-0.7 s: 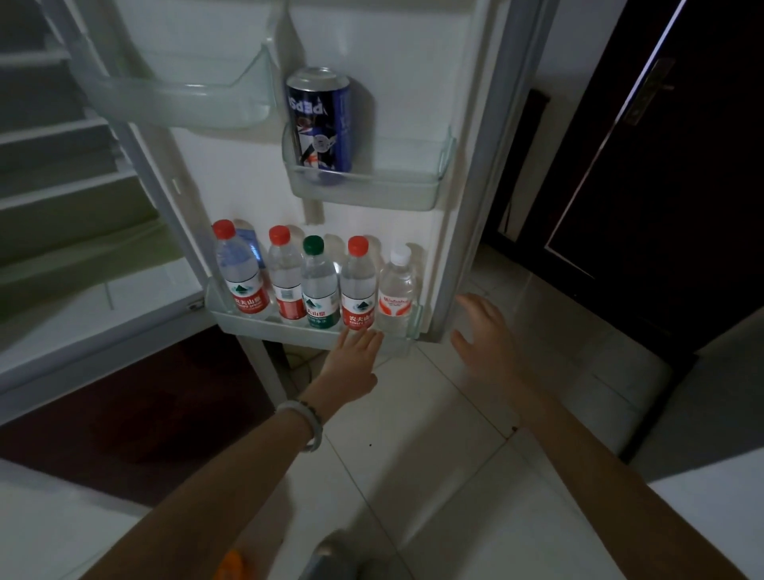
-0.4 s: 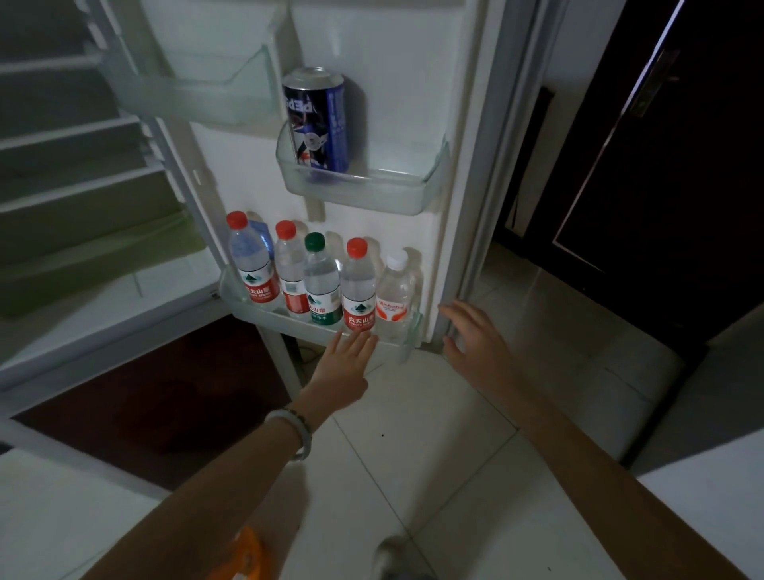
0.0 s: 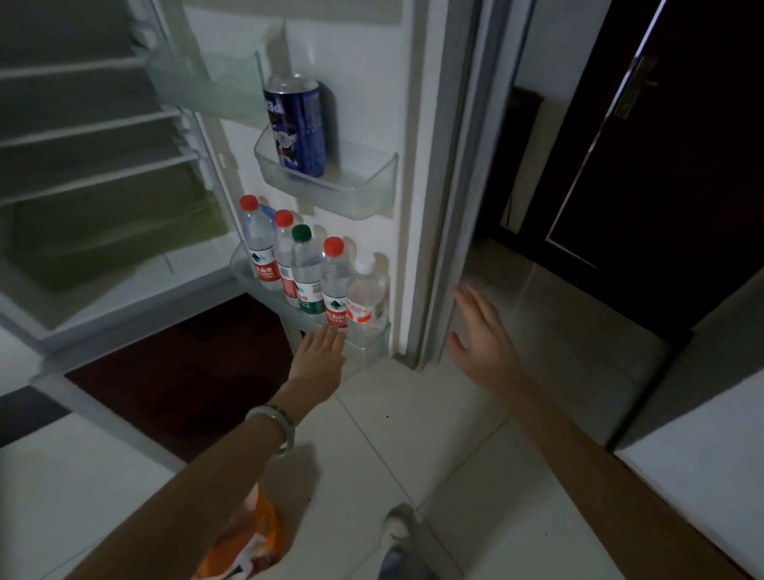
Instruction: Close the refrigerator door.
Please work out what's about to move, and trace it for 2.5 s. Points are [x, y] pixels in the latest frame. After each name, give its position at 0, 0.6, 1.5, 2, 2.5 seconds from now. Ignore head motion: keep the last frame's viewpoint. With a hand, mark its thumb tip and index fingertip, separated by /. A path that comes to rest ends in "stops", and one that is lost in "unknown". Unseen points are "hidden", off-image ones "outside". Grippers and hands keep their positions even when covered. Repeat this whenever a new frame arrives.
dark red upper refrigerator door: [352, 167] [258, 189] [45, 111] [44, 89] [53, 80]
left hand: [340, 357]/[339, 324] [258, 432]/[222, 373] outside outside outside
right hand: [455, 331]/[456, 292] [332, 387]/[324, 320] [12, 369]/outside outside outside

